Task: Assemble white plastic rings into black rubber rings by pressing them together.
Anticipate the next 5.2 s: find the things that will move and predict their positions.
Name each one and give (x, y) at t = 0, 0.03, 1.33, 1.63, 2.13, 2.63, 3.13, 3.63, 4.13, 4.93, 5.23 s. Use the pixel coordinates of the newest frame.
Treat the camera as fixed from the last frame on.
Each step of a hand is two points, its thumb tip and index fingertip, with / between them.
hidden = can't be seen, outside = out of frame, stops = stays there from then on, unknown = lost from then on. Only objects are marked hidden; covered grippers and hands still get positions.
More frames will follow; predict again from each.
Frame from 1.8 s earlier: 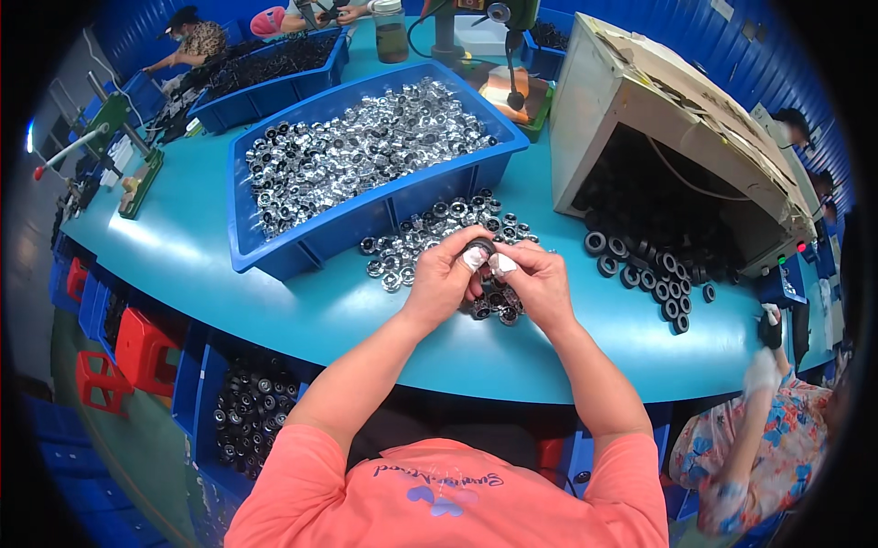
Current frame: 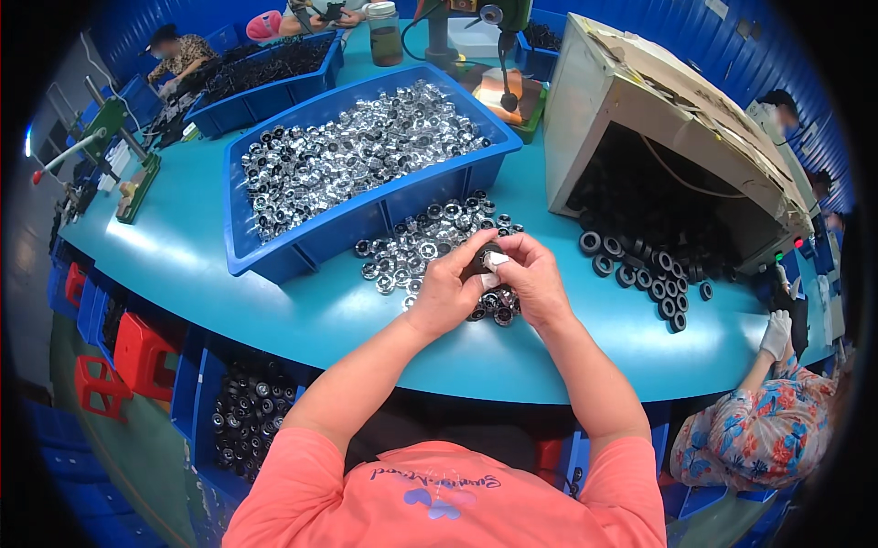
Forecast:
black rubber ring: (590, 242) (590, 242) (591, 244) (559, 233) (500, 254) (491, 250) (495, 247) (496, 237) (495, 238) (488, 238) (487, 234)
chrome plastic hub: hidden hidden hidden hidden hidden (549, 249) (519, 251) (531, 239) (532, 233) (527, 232) (517, 233)
left hand: (489, 277)/(492, 234) (487, 277)/(492, 234) (229, 397)/(218, 369) (426, 309)/(434, 278) (507, 274)/(509, 235) (501, 270)/(500, 234) (503, 268)/(500, 226) (495, 262)/(496, 218) (492, 262)/(494, 217) (494, 260)/(485, 223) (493, 252)/(489, 220)
right hand: (492, 264)/(491, 248) (492, 264)/(491, 249) (595, 258)/(591, 230) (565, 245)/(559, 224) (545, 262)/(543, 232) (548, 261)/(545, 241) (516, 267)/(512, 241) (533, 255)/(527, 224) (539, 239)/(530, 214) (540, 225)/(516, 221) (529, 235)/(515, 221)

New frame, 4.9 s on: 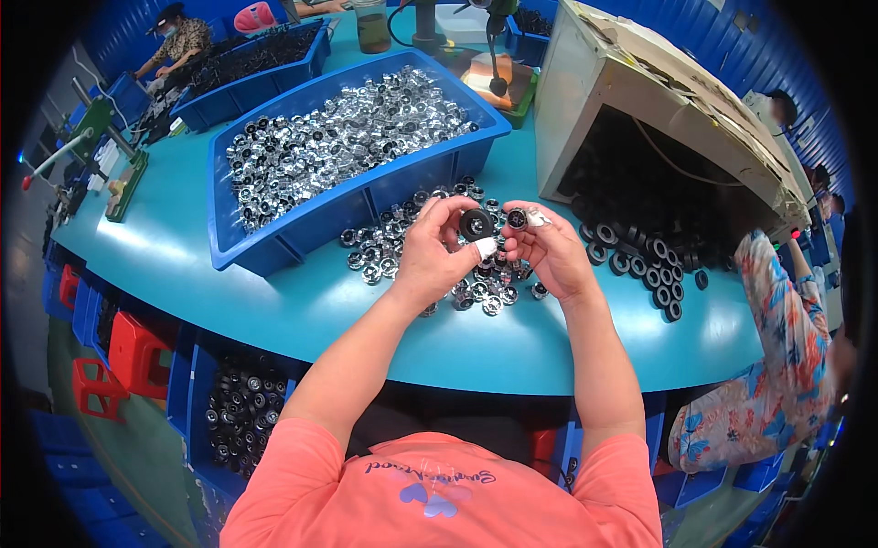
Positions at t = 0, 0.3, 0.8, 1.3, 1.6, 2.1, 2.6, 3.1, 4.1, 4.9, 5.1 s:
black rubber ring: (476, 225) (475, 220) (480, 223) (443, 234) (449, 217) (460, 226) (456, 225) (468, 229) (488, 236) (464, 233) (436, 243)
chrome plastic hub: (517, 218) (507, 219) (494, 225) (480, 223) (472, 222) (468, 232) (473, 234) (478, 236) hidden (464, 233) (437, 243)
left hand: (483, 247)/(473, 209) (481, 239)/(477, 206) (481, 242)/(489, 205) (453, 228)/(459, 207) (447, 214)/(455, 203) (463, 225)/(469, 211) (462, 220)/(469, 204) (471, 227)/(483, 214) (493, 255)/(495, 212) (487, 251)/(473, 222) (461, 257)/(443, 232)
right hand: (530, 211)/(505, 206) (519, 221)/(504, 207) (497, 240)/(500, 215) (468, 247)/(466, 218) (481, 230)/(478, 207) (474, 236)/(468, 222) (477, 240)/(472, 220) (487, 242)/(481, 222) (489, 244)/(489, 228) (542, 209)/(533, 207) (584, 197)/(582, 195)

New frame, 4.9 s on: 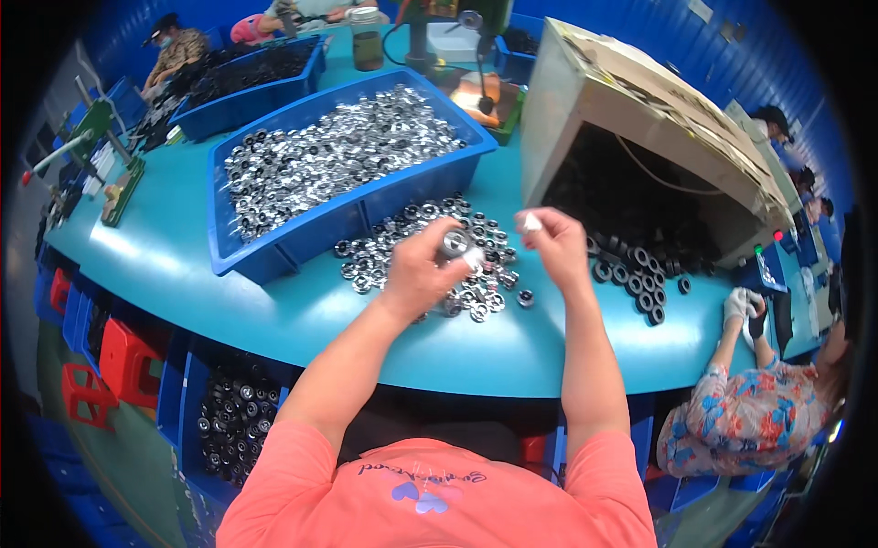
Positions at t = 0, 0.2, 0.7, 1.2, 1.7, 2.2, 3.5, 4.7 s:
black rubber ring: (454, 244) (428, 252) (355, 313) hidden hidden hidden hidden hidden
chrome plastic hub: (454, 244) (429, 252) (355, 313) hidden hidden hidden hidden hidden
black rubber ring: hidden hidden hidden (565, 217) (488, 236) (464, 241) (464, 234) (463, 242)
chrome plastic hub: hidden hidden hidden hidden hidden (532, 250) (489, 240) hidden
left hand: (475, 260)/(463, 234) (451, 266)/(435, 242) (369, 315)/(351, 288) (240, 383)/(231, 359) (468, 236)/(485, 217) (446, 224)/(476, 218) (452, 235)/(467, 211) (462, 243)/(469, 218)
right hand: (527, 222)/(519, 220) (568, 210)/(566, 209) (582, 219)/(584, 210) (562, 230)/(573, 212) (493, 257)/(504, 211) (523, 265)/(518, 242) (489, 260)/(484, 229) (478, 255)/(483, 233)

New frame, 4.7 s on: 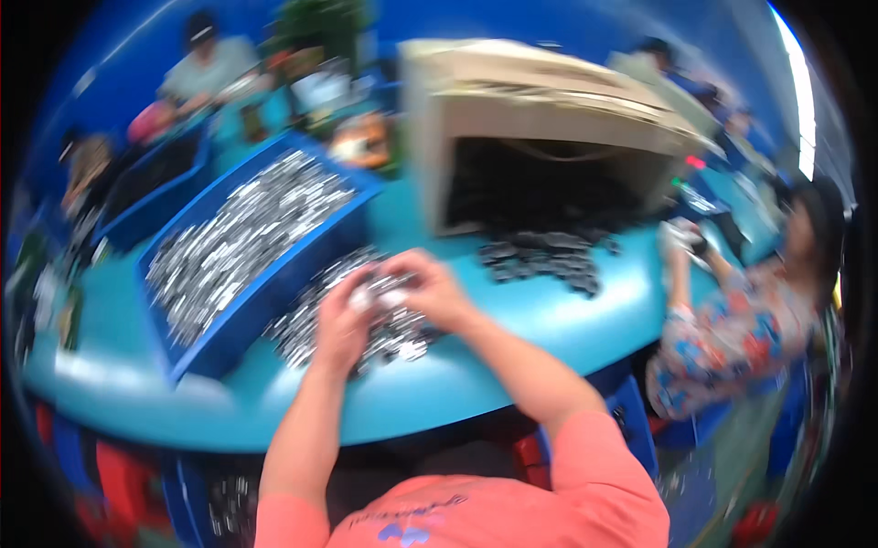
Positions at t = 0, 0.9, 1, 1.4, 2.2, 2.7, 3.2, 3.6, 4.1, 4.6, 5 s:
black rubber ring: (368, 292) (345, 292) (343, 294) (344, 295) (342, 295) (351, 289) (370, 292) (352, 296) (352, 299) (339, 295) (356, 285)
left hand: (366, 294)/(367, 267) (348, 292)/(349, 276) (349, 293)/(350, 277) (345, 292)/(346, 276) (342, 290)/(345, 278) (351, 289)/(352, 269) (386, 310)/(374, 269) (359, 302)/(356, 274) (355, 296)/(361, 283) (340, 289)/(345, 278) (346, 289)/(354, 272)
right hand: (385, 299)/(382, 277) (363, 298)/(361, 286) (360, 300)/(355, 289) (361, 304)/(358, 297) (363, 298)/(360, 298) (370, 288)/(370, 289) (384, 288)/(380, 292) (432, 250)/(421, 240) (686, 338)/(690, 325) (398, 284)/(394, 271) (358, 283)/(354, 269)

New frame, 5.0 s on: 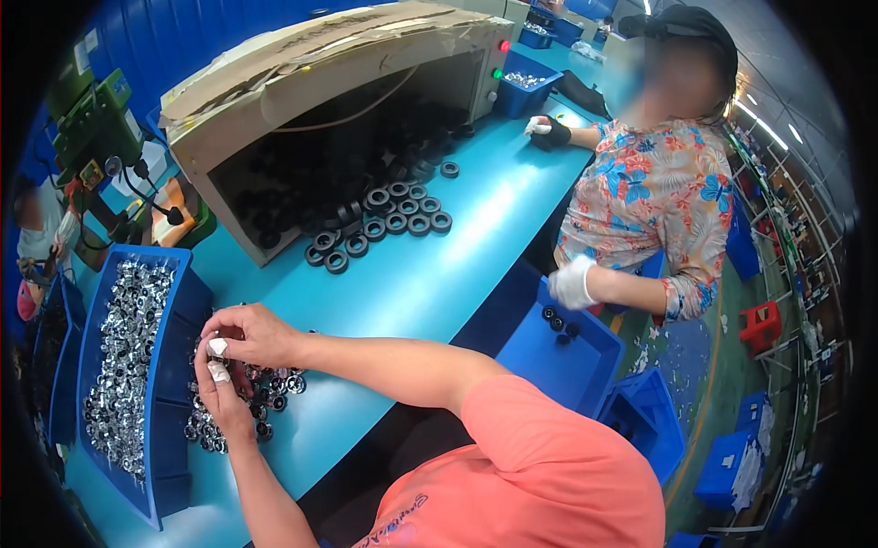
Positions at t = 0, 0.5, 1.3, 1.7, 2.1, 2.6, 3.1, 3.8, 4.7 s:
black rubber ring: (219, 351) (221, 357) (219, 364) (219, 365) (220, 364) (220, 364) (222, 364) (224, 367) (227, 370)
left hand: (215, 360)/(214, 339) (223, 360)/(210, 336) (230, 368)/(207, 338) (230, 364)/(207, 341) (231, 367)/(209, 343) (232, 365)/(209, 343) (232, 366)/(211, 343) (240, 366)/(214, 344) (246, 363)/(221, 343)
right hand: (217, 350)/(209, 338) (221, 352)/(215, 341) (224, 370)/(219, 354) (224, 374)/(221, 360) (224, 371)/(215, 357) (224, 370)/(220, 357) (225, 370)/(219, 355) (227, 371)/(229, 366) (222, 371)/(216, 354)

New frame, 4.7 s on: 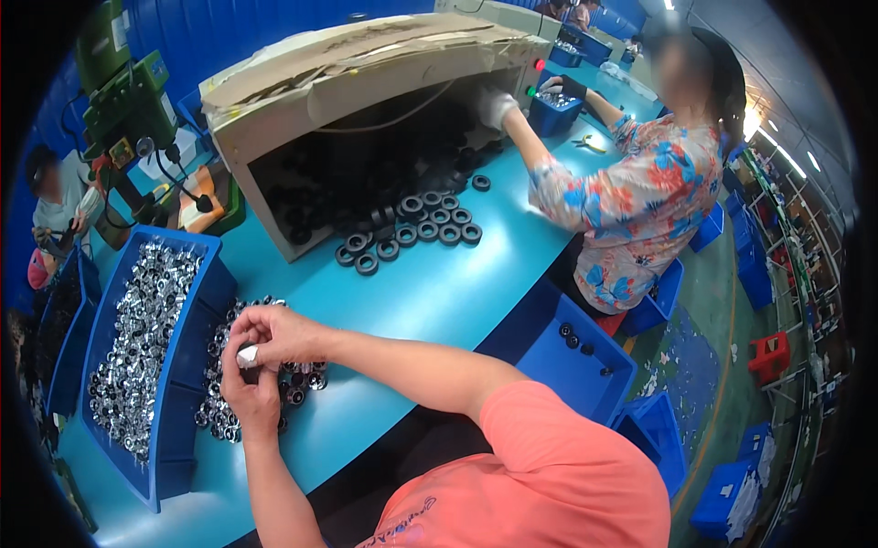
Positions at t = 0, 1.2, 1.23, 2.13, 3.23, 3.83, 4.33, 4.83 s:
black rubber ring: (248, 362) (257, 343) (258, 343) (228, 529) hidden hidden hidden hidden
black rubber ring: (346, 255) (346, 255) (346, 255) (346, 255) (301, 326) (269, 325) (255, 327) (260, 324)
chrome plastic hub: hidden hidden hidden hidden hidden (271, 310) (258, 306) (254, 330)
left hand: (267, 357)/(244, 334) (279, 351)/(249, 323) (279, 351)/(249, 324) (228, 527)/(224, 519) (290, 355)/(273, 318) (263, 347)/(248, 321) (216, 347)/(238, 319) (227, 345)/(238, 319)
right hand: (243, 362)/(237, 345) (251, 318)/(251, 332) (250, 318)/(250, 332) (374, 253)/(372, 245) (319, 344)/(298, 313) (285, 321)/(265, 303) (266, 317)/(243, 298) (261, 344)/(249, 318)

